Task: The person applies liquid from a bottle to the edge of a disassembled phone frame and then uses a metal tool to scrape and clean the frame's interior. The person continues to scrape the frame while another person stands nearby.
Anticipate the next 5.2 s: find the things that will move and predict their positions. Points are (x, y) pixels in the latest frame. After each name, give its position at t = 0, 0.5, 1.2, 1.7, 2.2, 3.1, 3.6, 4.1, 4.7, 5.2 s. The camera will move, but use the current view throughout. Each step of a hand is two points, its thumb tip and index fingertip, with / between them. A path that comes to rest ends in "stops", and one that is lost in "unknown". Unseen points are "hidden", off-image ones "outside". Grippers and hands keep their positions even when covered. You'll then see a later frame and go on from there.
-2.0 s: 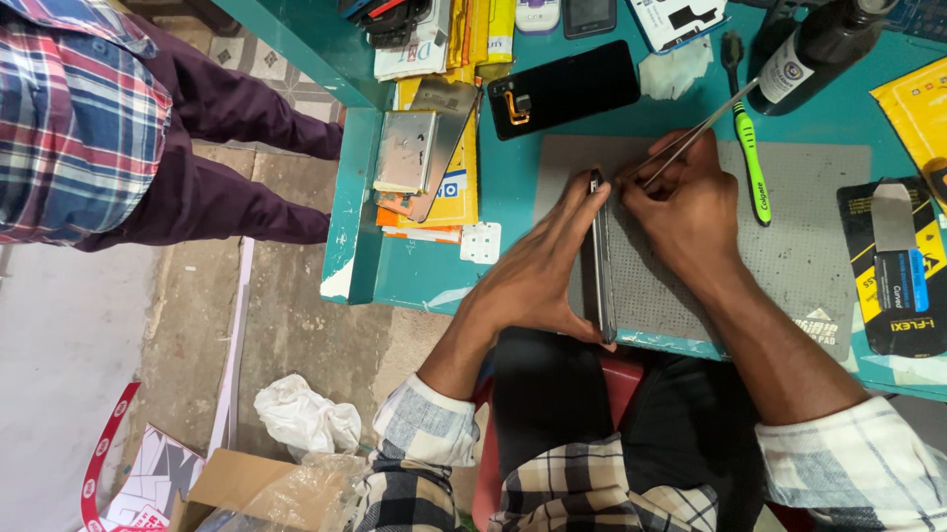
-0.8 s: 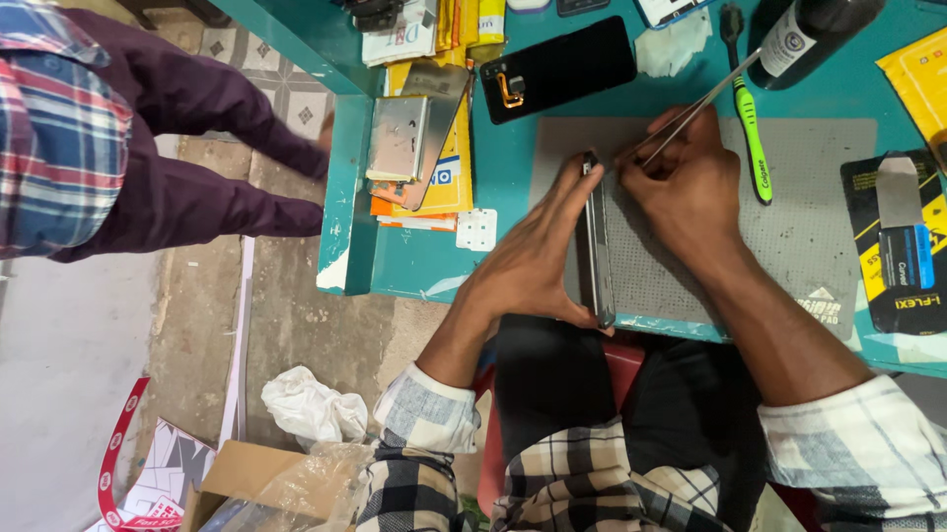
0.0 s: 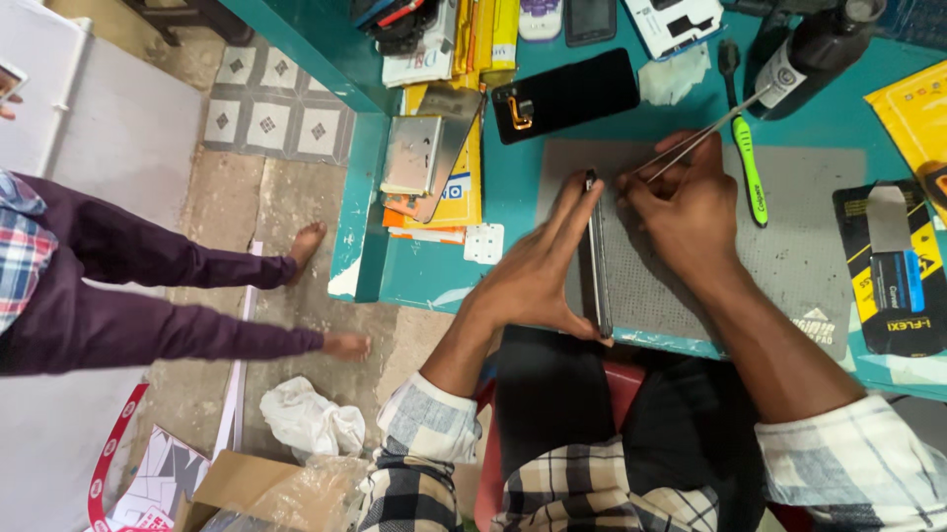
metal tweezers: (695, 139) (694, 137) (686, 127) (683, 126) (684, 126) (677, 129) (683, 122) stops

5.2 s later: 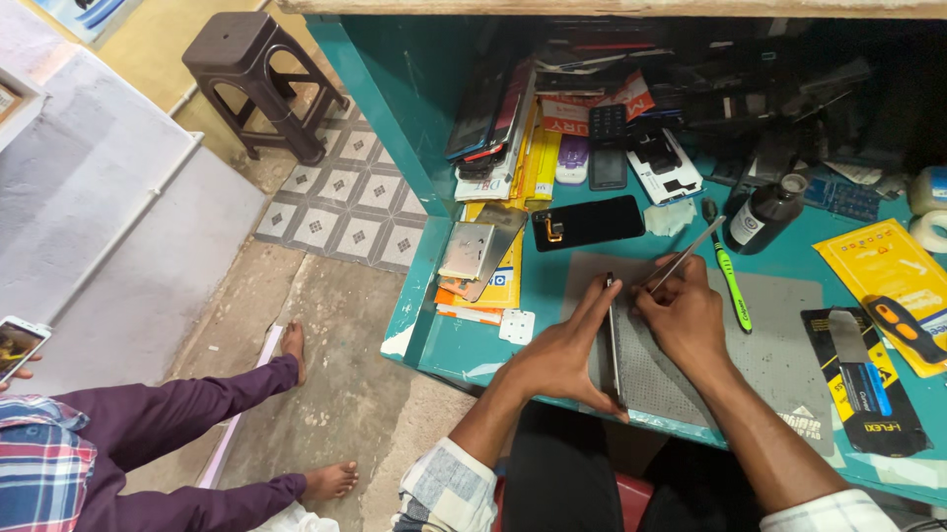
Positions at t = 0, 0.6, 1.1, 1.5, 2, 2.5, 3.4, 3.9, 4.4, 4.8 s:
disassembled phone frame: (614, 341) (615, 342) (615, 340) (615, 342) (615, 341) (616, 341) (614, 336) (584, 305) (612, 329) (616, 337)
left hand: (617, 424)/(609, 279) (617, 425)/(608, 279) (618, 423)/(608, 278) (618, 421)/(610, 278) (618, 423)/(611, 279) (618, 421)/(611, 278) (618, 416)/(606, 274) (618, 377)/(538, 250) (621, 407)/(587, 266) (622, 415)/(606, 275)

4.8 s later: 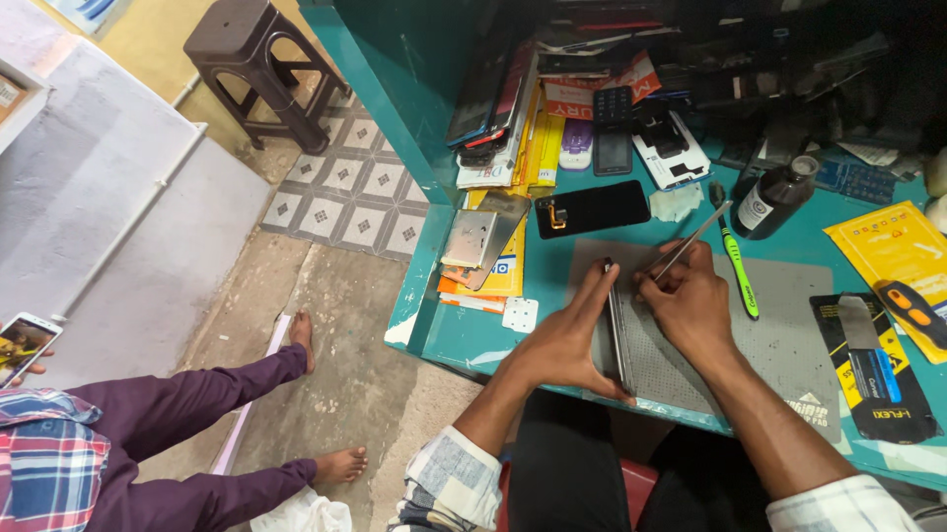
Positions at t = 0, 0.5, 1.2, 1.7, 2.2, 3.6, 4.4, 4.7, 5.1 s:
disassembled phone frame: (617, 327) (617, 328) (616, 328) (616, 327) (617, 328) (578, 297) (616, 331) stops
left hand: (623, 405)/(607, 264) (624, 406)/(609, 265) (623, 407)/(609, 266) (623, 406)/(609, 264) (621, 407)/(611, 265) (608, 375)/(536, 238) (615, 413)/(611, 269) stops

